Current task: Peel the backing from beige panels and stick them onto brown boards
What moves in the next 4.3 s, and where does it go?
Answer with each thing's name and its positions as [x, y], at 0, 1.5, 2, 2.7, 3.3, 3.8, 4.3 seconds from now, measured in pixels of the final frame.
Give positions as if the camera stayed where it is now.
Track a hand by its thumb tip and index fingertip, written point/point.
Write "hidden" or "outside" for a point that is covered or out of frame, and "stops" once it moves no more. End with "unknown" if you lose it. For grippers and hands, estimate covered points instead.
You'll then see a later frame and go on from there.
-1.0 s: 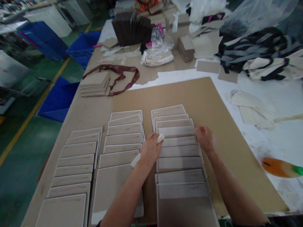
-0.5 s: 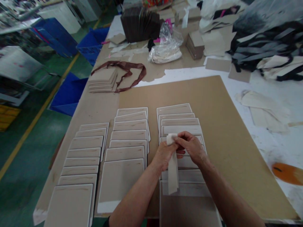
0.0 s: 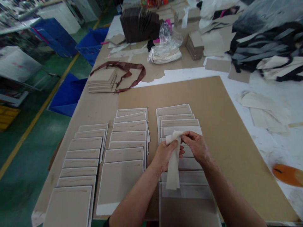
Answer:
bunch of white strips: [173, 159] [176, 156] [174, 158] [161, 142] [159, 141] stops
white strip: hidden hidden [178, 155] [181, 130] [178, 127] stops
left hand: [180, 140]/[181, 142] [181, 141]/[177, 139] [182, 143]/[178, 139] [167, 137]/[170, 135] [165, 136]/[167, 133] stops
right hand: [181, 135]/[182, 139] [182, 136]/[180, 138] [183, 140]/[181, 140] [176, 123]/[177, 125] [167, 122]/[169, 124] stops

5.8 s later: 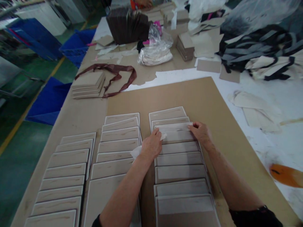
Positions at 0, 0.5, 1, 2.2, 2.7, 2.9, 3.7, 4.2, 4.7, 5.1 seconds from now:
bunch of white strips: [148, 145] [149, 145] [148, 145] [145, 163] [150, 173] [150, 180] [152, 147] [149, 163] [151, 168] [149, 173]
left hand: [160, 140]/[161, 136] [161, 140]/[161, 137] [161, 140]/[161, 136] [156, 157]/[155, 152] [157, 162]/[155, 156] [157, 165]/[154, 158] [162, 142]/[163, 138] [156, 147]/[156, 144] [156, 148]/[155, 146] [157, 153]/[155, 150]
right hand: [188, 126]/[190, 128] [190, 126]/[190, 128] [186, 128]/[183, 127] [201, 154]/[200, 150] [200, 153]/[203, 150] [199, 156]/[203, 152] [180, 130]/[178, 131] [194, 135]/[195, 133] [192, 139]/[194, 135] [193, 141]/[195, 135]

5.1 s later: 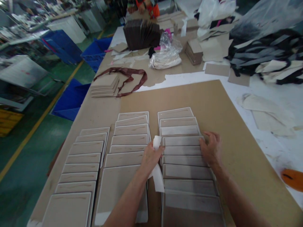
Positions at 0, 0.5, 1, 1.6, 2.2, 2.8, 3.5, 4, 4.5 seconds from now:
bunch of white strips: [157, 164] [171, 168] [172, 164] [158, 141] [157, 141] [157, 139] [157, 139] stops
white strip: hidden hidden [180, 140] [182, 123] [177, 123] stops
left hand: [165, 146]/[163, 144] [182, 149]/[182, 150] [183, 147]/[181, 146] [165, 136]/[168, 134] [163, 135]/[165, 131] [163, 134]/[166, 130] [163, 134]/[165, 129] stops
right hand: [200, 138]/[202, 133] [175, 140]/[176, 145] [183, 134]/[183, 137] [175, 118]/[176, 121] [168, 120]/[169, 121] [167, 119]/[168, 120] [168, 119]/[168, 121] [167, 120]/[168, 121] [186, 119]/[186, 118]

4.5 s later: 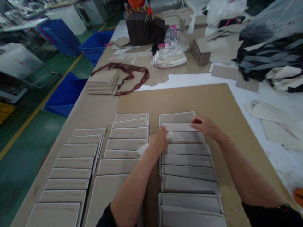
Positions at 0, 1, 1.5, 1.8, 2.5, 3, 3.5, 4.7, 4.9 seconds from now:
bunch of white strips: [155, 143] [154, 143] [153, 142] [148, 144] [164, 160] [167, 155] [173, 156] [160, 136] [161, 136]
left hand: [166, 139]/[167, 133] [165, 139]/[167, 134] [166, 138]/[167, 131] [162, 137]/[162, 134] [176, 140]/[177, 142] [175, 137]/[175, 138] [183, 140]/[179, 138] [166, 128]/[167, 127] [166, 128]/[167, 126]
right hand: [190, 125]/[190, 124] [205, 123]/[204, 120] [201, 127]/[199, 124] [196, 129]/[194, 125] [172, 131]/[175, 135] [177, 129]/[175, 131] [179, 133]/[182, 137] [166, 117]/[166, 117] [166, 117]/[166, 117]

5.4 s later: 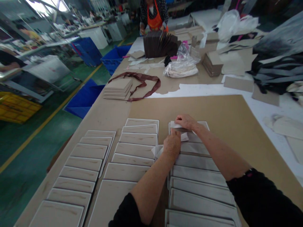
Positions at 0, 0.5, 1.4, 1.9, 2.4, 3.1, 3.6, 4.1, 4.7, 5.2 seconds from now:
bunch of white strips: [170, 144] [170, 144] [170, 143] [168, 143] [168, 143] [169, 140] [170, 139] outside outside outside
beige panel with dark brown back: [194, 226] [194, 226] [194, 226] [194, 226] [194, 226] [194, 226] [194, 226] outside outside outside
left hand: [177, 136]/[177, 135] [177, 137]/[177, 134] [176, 139]/[178, 133] [175, 140]/[177, 134] [175, 139]/[177, 134] [176, 137]/[178, 132] [176, 135]/[177, 132] outside outside unknown
right hand: [176, 122]/[176, 123] [175, 124]/[176, 125] [189, 125]/[188, 124] [200, 124]/[201, 123] [202, 123]/[201, 122] [198, 127]/[196, 125] [246, 204]/[250, 195] outside/[259, 217] outside unknown

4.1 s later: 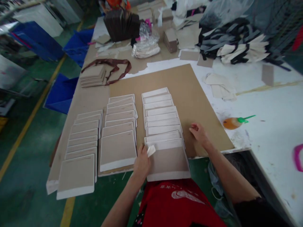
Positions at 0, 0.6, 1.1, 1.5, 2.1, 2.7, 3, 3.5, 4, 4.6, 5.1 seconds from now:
bunch of white strips: [148, 154] [151, 165] [160, 172] outside [148, 160] [148, 153] [146, 153] [155, 153] [171, 147] [152, 151] [145, 150]
beige panel with dark brown back: [168, 160] [170, 164] [174, 170] outside [169, 155] [166, 152] [165, 152] [177, 152] [210, 145] stops
beige panel with white edges: [163, 136] [163, 136] [163, 136] [163, 136] [163, 136] [163, 136] [163, 136] [163, 136] [165, 144] [166, 145] [163, 144]
left hand: [145, 156]/[147, 146] [150, 167]/[148, 155] [171, 172]/[151, 158] outside/[115, 226] [152, 159]/[148, 156] [150, 154]/[146, 150] [150, 154]/[146, 149] [160, 155]/[156, 149] [169, 150]/[171, 142] [150, 155]/[148, 145] [146, 152]/[145, 147]
right hand: [190, 129]/[191, 127] [188, 170]/[190, 170] [178, 195]/[173, 196] [170, 201]/[164, 177] [184, 150]/[185, 145] [180, 149]/[184, 145] unknown

